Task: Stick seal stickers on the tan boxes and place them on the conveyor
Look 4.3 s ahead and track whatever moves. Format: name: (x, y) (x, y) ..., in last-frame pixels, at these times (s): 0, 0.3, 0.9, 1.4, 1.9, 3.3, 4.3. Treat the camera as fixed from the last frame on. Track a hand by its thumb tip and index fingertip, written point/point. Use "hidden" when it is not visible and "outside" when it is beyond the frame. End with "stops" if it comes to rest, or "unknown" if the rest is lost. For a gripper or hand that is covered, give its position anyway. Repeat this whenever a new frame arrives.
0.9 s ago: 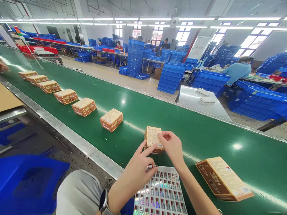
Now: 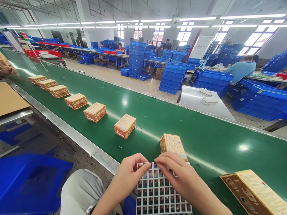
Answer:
sheet of seal stickers: (161, 191) (155, 187) (142, 180) (150, 188) (162, 194) (142, 178) (161, 194)
tan box: (125, 126) (125, 126) (135, 131) (144, 134) (154, 139) (250, 193) (250, 193)
tan box: (95, 112) (95, 112) (95, 112) (95, 112) (95, 112) (95, 112) (147, 139)
left hand: (151, 163)/(147, 170) (144, 157)/(142, 165) (136, 151)/(136, 156) (145, 159)/(146, 163) (153, 167)/(154, 171) (133, 149)/(133, 156) (153, 166)/(151, 175)
right hand: (161, 163)/(156, 163) (160, 161)/(156, 165) (144, 125)/(144, 128) (151, 129)/(151, 131) (158, 131)/(164, 132) (153, 130)/(151, 130) (154, 131)/(155, 134)

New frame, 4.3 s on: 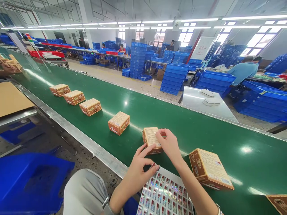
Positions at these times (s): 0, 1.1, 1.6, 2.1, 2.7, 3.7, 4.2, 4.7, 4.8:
sheet of seal stickers: (165, 194) (159, 188) (138, 182) (147, 190) (155, 196) (162, 199) (148, 186) (150, 185) (152, 187)
tan box: (152, 139) (267, 198) stops
tan box: (119, 122) (119, 122) (119, 122) (149, 136) (159, 141) (265, 201) stops
tan box: (90, 107) (90, 107) (90, 107) (90, 107) (90, 107) (90, 107) (90, 107) (144, 133) (146, 134)
left hand: (157, 166)/(155, 176) (147, 158)/(145, 172) (132, 146)/(129, 157) (147, 154)/(144, 165) (159, 163)/(155, 175) (151, 166)/(153, 174) (138, 153)/(137, 162) (143, 155)/(142, 163) (144, 156)/(143, 165)
right hand: (157, 132)/(158, 134) (157, 160)/(152, 163) (153, 130)/(156, 125) (155, 128)/(154, 131) (163, 134)/(167, 135) (156, 159)/(151, 159) (157, 139)/(156, 136) (151, 126)/(150, 128) (152, 125)/(150, 128)

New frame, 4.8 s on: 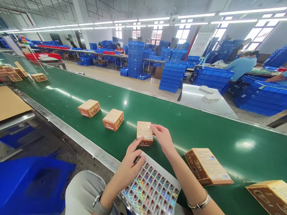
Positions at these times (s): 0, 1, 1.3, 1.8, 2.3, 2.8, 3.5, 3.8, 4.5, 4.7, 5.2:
sheet of seal stickers: (152, 186) (167, 197) (161, 191) (164, 199) (161, 199) (161, 200) (164, 193) (165, 192) (198, 209) (202, 211) outside
tan box: (145, 133) outside stops
tan box: (113, 119) (113, 119) (113, 119) (113, 119) (113, 119) (113, 119) (113, 119) (113, 119) (196, 151) (202, 153) (217, 157)
left hand: (144, 156)/(143, 165) (158, 168)/(153, 178) (140, 158)/(138, 170) (143, 171)/(145, 178) (150, 175)/(149, 180) (148, 172)/(147, 178) (153, 168)/(152, 176) (156, 167)/(154, 176) (202, 197)/(203, 194) (208, 204)/(207, 198) (226, 214)/(226, 208)
right hand: (150, 125)/(149, 128) (172, 130)/(173, 127) (174, 169)/(169, 152) (175, 172)/(174, 177) (174, 172)/(173, 180) (174, 170)/(173, 179) (184, 166)/(176, 164) (186, 167)/(178, 164) (202, 144)/(197, 147) (205, 146)/(202, 149) (216, 150)/(223, 152)

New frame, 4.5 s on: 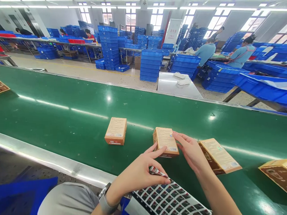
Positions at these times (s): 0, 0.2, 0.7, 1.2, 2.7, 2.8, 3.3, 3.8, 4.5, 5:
sheet of seal stickers: (170, 197) (173, 197) (184, 200) (153, 182) (173, 196) (176, 197) (156, 181) (135, 176) (137, 175) (142, 192)
tan box: (166, 142) (171, 142) (182, 144) (237, 162) (237, 162) (237, 162) (237, 162) (237, 162) hidden hidden
tan box: (116, 131) (116, 131) (116, 131) (116, 131) (173, 142) (175, 143) (207, 158) stops
left hand: (172, 184)/(173, 181) (178, 188)/(178, 183) (192, 192)/(192, 186) (145, 161)/(143, 169) (179, 182)/(178, 184) (182, 184)/(181, 185) (148, 163)/(147, 169) (122, 158)/(121, 169) (127, 162)/(128, 170) (126, 177)/(125, 191)
right hand: (172, 132)/(170, 135) (176, 134)/(174, 136) (184, 134)/(190, 135) (193, 151)/(187, 146) (176, 134)/(177, 137) (177, 134)/(181, 135) (192, 133)/(188, 131) (159, 150)/(154, 142) (161, 151)/(159, 155) (170, 162)/(161, 162)

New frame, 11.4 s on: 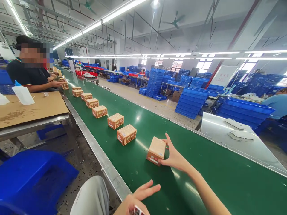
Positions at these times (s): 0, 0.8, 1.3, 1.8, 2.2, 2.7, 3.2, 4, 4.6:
sheet of seal stickers: (139, 211) outside outside outside outside outside outside outside outside
tan box: (157, 150) (188, 183) (204, 196) (219, 214) outside stops
tan box: (126, 134) (126, 134) (126, 134) (126, 134) (126, 134) (126, 134) (172, 169) (190, 183) (208, 201)
left hand: outside outside outside outside (171, 211)/outside (165, 203)/outside outside outside outside
right hand: (160, 161)/(166, 134) (193, 177)/(187, 175) (205, 189)/(203, 193) (228, 195)/(230, 194) outside outside (172, 163)/(177, 146) (195, 176)/(196, 183) (217, 190)/(211, 184)

